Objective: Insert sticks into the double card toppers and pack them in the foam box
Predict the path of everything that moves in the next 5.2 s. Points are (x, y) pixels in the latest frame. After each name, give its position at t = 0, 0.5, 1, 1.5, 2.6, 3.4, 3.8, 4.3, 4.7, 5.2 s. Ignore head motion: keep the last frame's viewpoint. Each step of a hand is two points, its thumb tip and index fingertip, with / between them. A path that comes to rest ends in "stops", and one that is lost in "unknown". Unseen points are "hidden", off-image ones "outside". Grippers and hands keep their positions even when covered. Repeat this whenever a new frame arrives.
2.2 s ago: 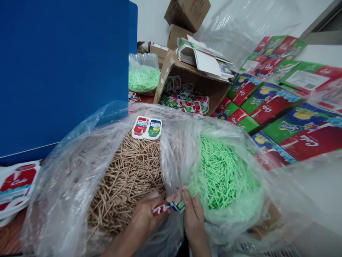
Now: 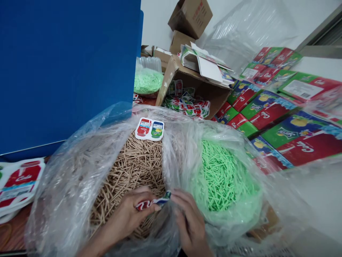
Cola and Sprite double card topper: (153, 203) (146, 208) (119, 174) (103, 147) stops
Cola and Sprite double card topper: (150, 129) (150, 129) (150, 129) (150, 129) (149, 129) (143, 221) (123, 254) (105, 232) (100, 224) (95, 226)
left hand: (158, 204)/(157, 210) (148, 204)/(145, 202) (108, 173)/(112, 172) (89, 145)/(92, 133) (143, 119)/(141, 116) (127, 217)/(130, 218) (115, 235)/(118, 240) (93, 217)/(92, 214) (88, 214)/(85, 208) (81, 215)/(81, 209)
right hand: (177, 211)/(169, 196) (154, 209)/(152, 197) (133, 173)/(131, 169) (120, 147)/(118, 135) (174, 207)/(169, 198) (158, 217)/(153, 215) (146, 230)/(144, 235) (171, 223)/(165, 228) (160, 216)/(151, 209) (163, 213)/(152, 209)

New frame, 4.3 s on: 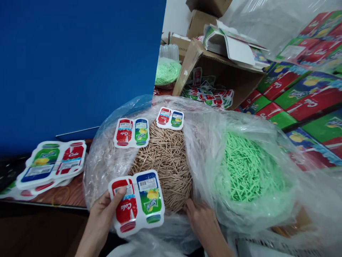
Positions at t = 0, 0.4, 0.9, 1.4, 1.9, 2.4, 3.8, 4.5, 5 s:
Cola and Sprite double card topper: (137, 202) (133, 196) (131, 196) (171, 233) (179, 232) (177, 234) (179, 229) (177, 221) (159, 176)
bunch of brown sticks: hidden hidden hidden (184, 179) (183, 174) (185, 181) hidden (188, 180) (193, 183)
left hand: (128, 188)/(125, 187) (124, 186)/(120, 182) (118, 186)/(118, 182) (168, 220)/(160, 233) (172, 222)/(166, 233) (187, 231)/(191, 234) (179, 210)/(186, 215) (176, 208)/(170, 217) (155, 169)/(148, 170)
right hand: (191, 204)/(185, 208) (180, 198)/(172, 191) (183, 195)/(174, 190) (181, 177)/(177, 180) (183, 170)/(179, 169) (186, 174)/(184, 175) (172, 210)/(167, 192) (185, 182)/(178, 181) (190, 185)/(184, 177)

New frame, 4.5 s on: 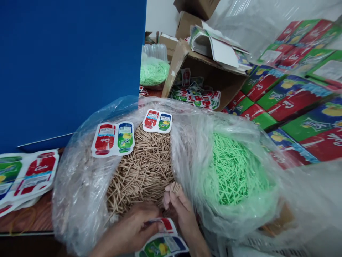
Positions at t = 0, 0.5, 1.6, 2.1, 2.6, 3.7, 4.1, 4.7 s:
Cola and Sprite double card topper: (162, 240) (140, 192) (149, 193) (152, 203) (161, 219) (156, 225) (157, 221) (158, 216)
bunch of brown sticks: (175, 189) (181, 192) (181, 191) (183, 190) (177, 184) (170, 187) (172, 192) hidden
left hand: (162, 223)/(155, 234) (138, 181)/(131, 181) (148, 183)/(145, 189) (151, 186)/(149, 195) (166, 201)/(163, 204) (163, 208)/(163, 210) (156, 197)/(165, 197) (155, 196)/(164, 188)
right hand: (171, 192)/(165, 191) (178, 194)/(171, 186) (179, 193)/(171, 187) (183, 193)/(174, 193) (176, 178)/(170, 182) (168, 182)/(159, 183) (166, 196)/(160, 190) (167, 208)/(157, 202)

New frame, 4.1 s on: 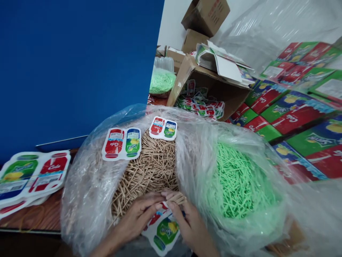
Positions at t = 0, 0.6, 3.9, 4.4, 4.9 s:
bunch of green sticks: hidden hidden hidden (241, 183) (265, 186)
left hand: (162, 204)/(170, 204) (161, 202)/(169, 195) unknown
right hand: (172, 203)/(165, 197) (172, 216)/(162, 208) (244, 195)/(238, 190) (242, 177)/(235, 180) (268, 178)/(260, 179)

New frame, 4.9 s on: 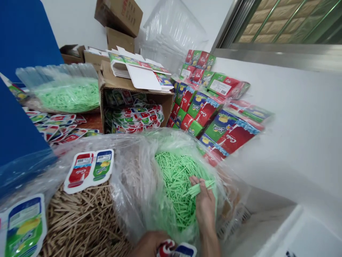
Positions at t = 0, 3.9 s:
bunch of green sticks: (200, 188) (168, 232)
right hand: (199, 180)/(197, 180) (167, 236)/(158, 230)

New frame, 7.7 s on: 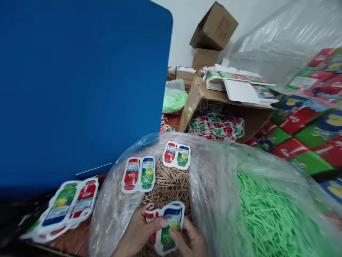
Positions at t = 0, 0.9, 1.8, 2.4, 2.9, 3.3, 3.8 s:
Cola and Sprite double card topper: (165, 225) (137, 174) (139, 173) stops
Cola and Sprite double card topper: (176, 155) (176, 155) (176, 154) (171, 151) (185, 232) outside (157, 228)
left hand: (165, 219)/(165, 211) (126, 170)/(128, 162) (167, 148)/(165, 146) (165, 140)/(163, 139) (174, 221)/(172, 229) (161, 241)/(160, 244) (153, 219)/(149, 216)
right hand: (176, 228)/(171, 217) (147, 171)/(148, 171) (216, 250)/(207, 243) (211, 252)/(201, 244) (205, 241)/(206, 222) (190, 254)/outside outside/(188, 248)

